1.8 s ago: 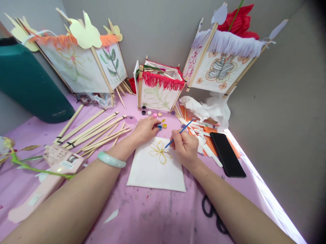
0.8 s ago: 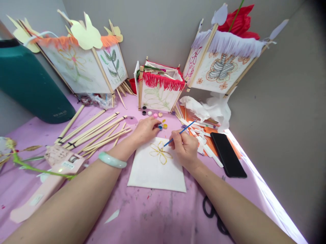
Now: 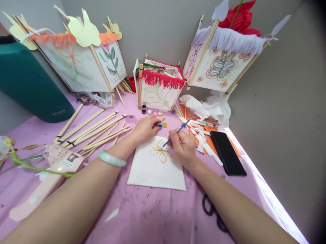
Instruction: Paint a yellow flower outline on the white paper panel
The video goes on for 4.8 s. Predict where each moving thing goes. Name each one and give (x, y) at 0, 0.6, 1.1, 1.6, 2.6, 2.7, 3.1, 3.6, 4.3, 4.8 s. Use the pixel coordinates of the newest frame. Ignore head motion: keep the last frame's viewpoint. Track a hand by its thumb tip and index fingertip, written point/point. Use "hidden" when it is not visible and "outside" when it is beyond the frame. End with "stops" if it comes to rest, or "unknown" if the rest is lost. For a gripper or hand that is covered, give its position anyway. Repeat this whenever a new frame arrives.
thin blue paintbrush: (177, 133) (180, 133) (183, 133) (181, 133) (194, 124) stops
left hand: (158, 127)/(162, 124) (159, 127)/(162, 124) (159, 127)/(162, 124) (159, 127)/(162, 124) (151, 127)/(159, 121) (152, 127)/(159, 121) (155, 127)/(160, 121) (155, 127)/(159, 122) (156, 128)/(160, 121) (160, 128)/(160, 121)
right hand: (171, 133)/(169, 142) (177, 131)/(171, 140) (180, 131)/(173, 140) (178, 131)/(173, 141) (197, 119)/(188, 125) (197, 120)/(187, 125) (196, 120)/(186, 125) (195, 121)/(186, 126) (196, 122)/(185, 126) (195, 120)/(186, 123)

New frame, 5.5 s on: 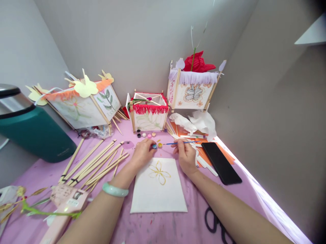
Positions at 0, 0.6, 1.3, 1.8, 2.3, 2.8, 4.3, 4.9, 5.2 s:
right hand: (180, 142)/(175, 143) (171, 148)/(167, 149) (182, 141)/(176, 146) (173, 148)/(171, 157) (174, 144)/(172, 152) (173, 145)/(171, 152) (171, 145)/(171, 153) (172, 145)/(172, 154) (170, 147)/(171, 156)

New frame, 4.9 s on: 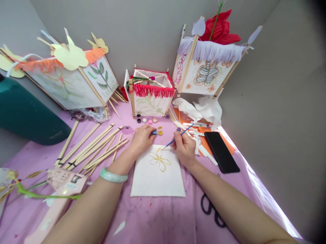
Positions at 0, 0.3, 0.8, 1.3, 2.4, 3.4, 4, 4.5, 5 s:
thin blue paintbrush: (178, 137) (178, 137) (176, 139) (176, 140) (175, 140) (178, 134) (179, 139) (175, 141) (172, 143)
right hand: (175, 134)/(174, 143) (174, 135)/(173, 145) (171, 138)/(171, 148) (172, 138)/(171, 147) (172, 137)/(171, 145) (175, 134)/(170, 137) (179, 136)/(174, 144) (170, 141)/(169, 149) (167, 143)/(168, 153)

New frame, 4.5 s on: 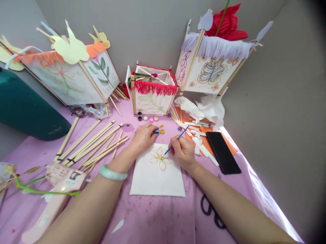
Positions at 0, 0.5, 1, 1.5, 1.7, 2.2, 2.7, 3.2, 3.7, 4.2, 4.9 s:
thin blue paintbrush: (177, 140) (173, 142) (172, 145) (170, 146) (170, 148) (170, 147) (173, 145) (173, 143) (173, 142) (175, 141) (183, 137)
right hand: (172, 139)/(170, 148) (168, 142)/(169, 152) (166, 145)/(167, 155) (165, 147)/(166, 157) (164, 148)/(166, 157) (165, 147)/(169, 157) (169, 143)/(173, 155) (169, 143)/(170, 153) (168, 143)/(168, 151) (171, 141)/(170, 151) (181, 135)/(176, 141)

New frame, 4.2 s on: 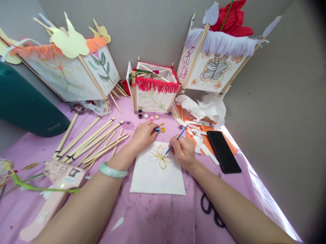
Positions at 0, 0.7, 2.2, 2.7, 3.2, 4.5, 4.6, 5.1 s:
thin blue paintbrush: (176, 140) (184, 135) (183, 131) (188, 129) (177, 141) (172, 143) stops
right hand: (172, 139)/(171, 150) (183, 133)/(177, 139) (180, 129)/(175, 134) (190, 126)/(182, 129) (174, 139)/(169, 147) (166, 144)/(165, 154) stops

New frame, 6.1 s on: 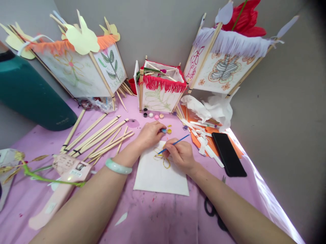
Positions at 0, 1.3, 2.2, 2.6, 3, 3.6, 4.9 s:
thin blue paintbrush: (173, 144) (174, 146) (178, 144) (180, 143) (181, 141) (188, 138) (175, 148)
right hand: (167, 145)/(165, 155) (170, 146)/(165, 155) (174, 144)/(170, 153) (176, 142)/(172, 151) (178, 140)/(174, 148) (184, 136)/(178, 145) (169, 150)/(168, 154)

